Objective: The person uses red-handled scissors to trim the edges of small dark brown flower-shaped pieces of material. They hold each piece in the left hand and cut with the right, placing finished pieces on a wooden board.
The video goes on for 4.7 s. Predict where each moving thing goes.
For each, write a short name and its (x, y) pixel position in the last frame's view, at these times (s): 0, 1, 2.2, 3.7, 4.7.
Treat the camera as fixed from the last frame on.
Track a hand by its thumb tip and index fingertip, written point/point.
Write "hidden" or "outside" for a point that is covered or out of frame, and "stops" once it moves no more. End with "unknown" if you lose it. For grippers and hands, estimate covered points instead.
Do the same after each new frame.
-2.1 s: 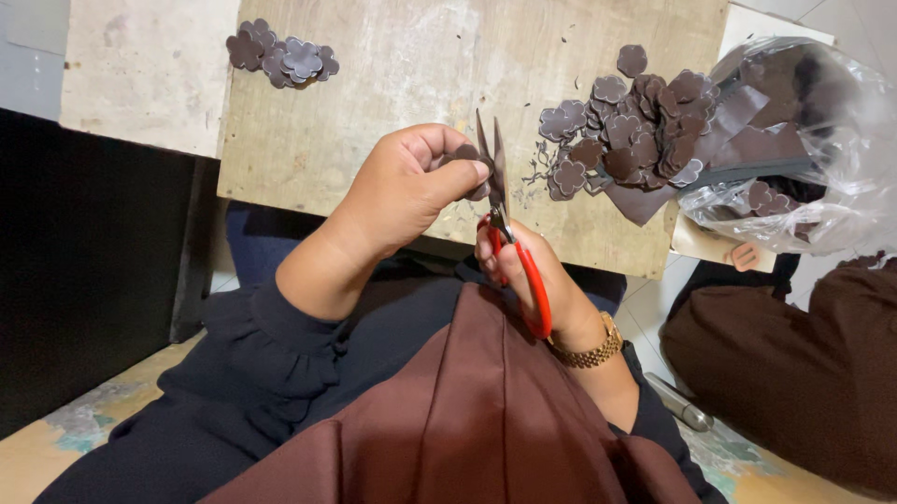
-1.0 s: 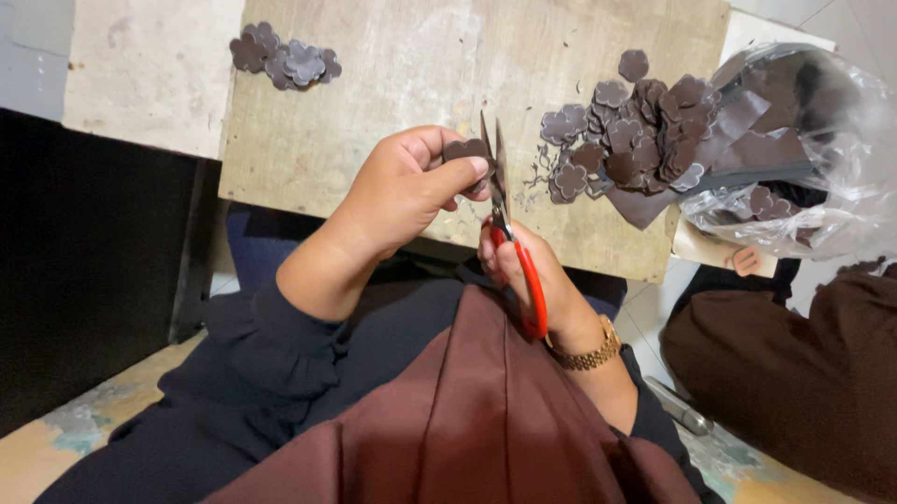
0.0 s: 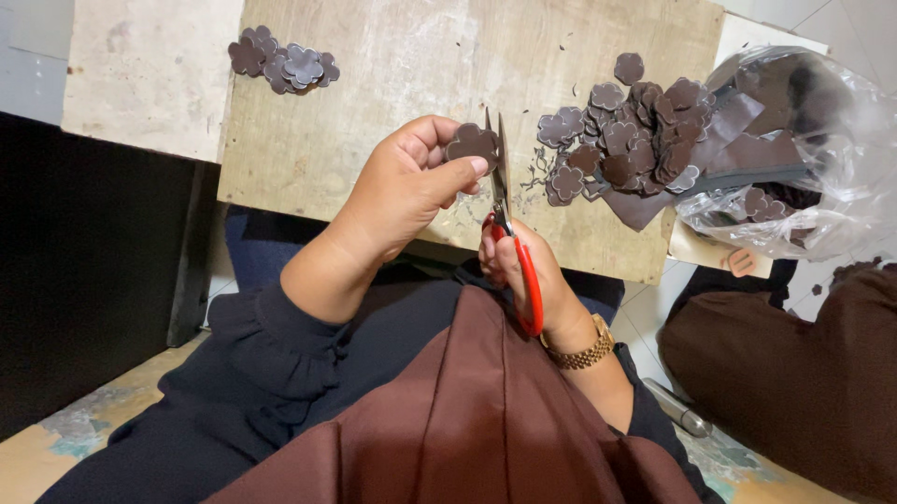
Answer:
red-handled scissors: (505, 224) (503, 232) (504, 236) (501, 233) (483, 238)
dark brown flower-shaped piece: (474, 147) (476, 140) (485, 160) (481, 157) (444, 134)
left hand: (480, 163)/(479, 145) (474, 158)/(474, 146) (488, 174)/(492, 161) (483, 175)/(479, 154) (446, 155)/(441, 132)
right hand: (507, 241)/(489, 255) (502, 254)/(471, 225) (514, 264)/(473, 251) (506, 259)/(477, 251) (463, 267)/(467, 248)

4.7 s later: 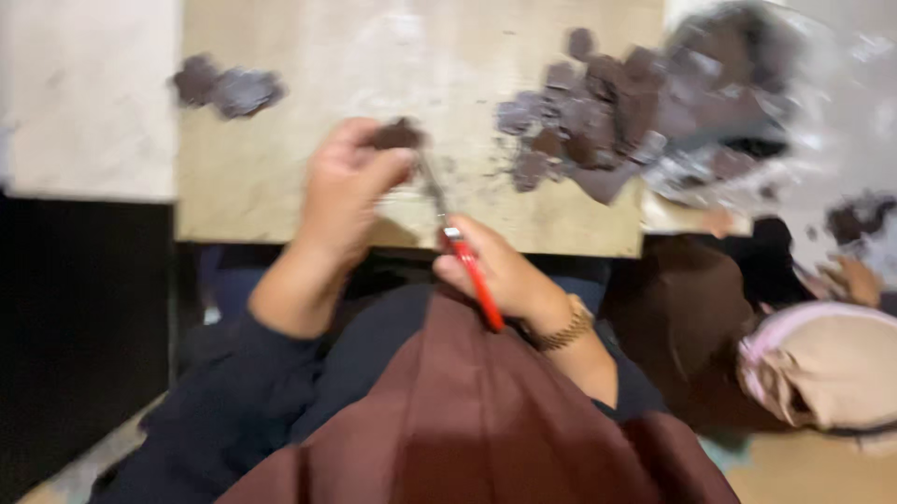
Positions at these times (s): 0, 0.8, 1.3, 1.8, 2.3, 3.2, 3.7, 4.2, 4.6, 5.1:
red-handled scissors: (451, 235) (511, 142) (514, 140) (516, 139) stops
dark brown flower-shaped piece: (397, 136) (362, 125) (383, 111) (386, 98) (387, 91) (392, 94) stops
left hand: (402, 157)/(393, 134) (381, 117)/(362, 96) (402, 104)/(391, 81) (399, 92)/(392, 71) (404, 79)/(392, 63) (419, 74)/(399, 61) stops
right hand: (434, 267)/(438, 247) (497, 161)/(536, 139) (499, 154)/(534, 135) (501, 153)/(538, 131) stops

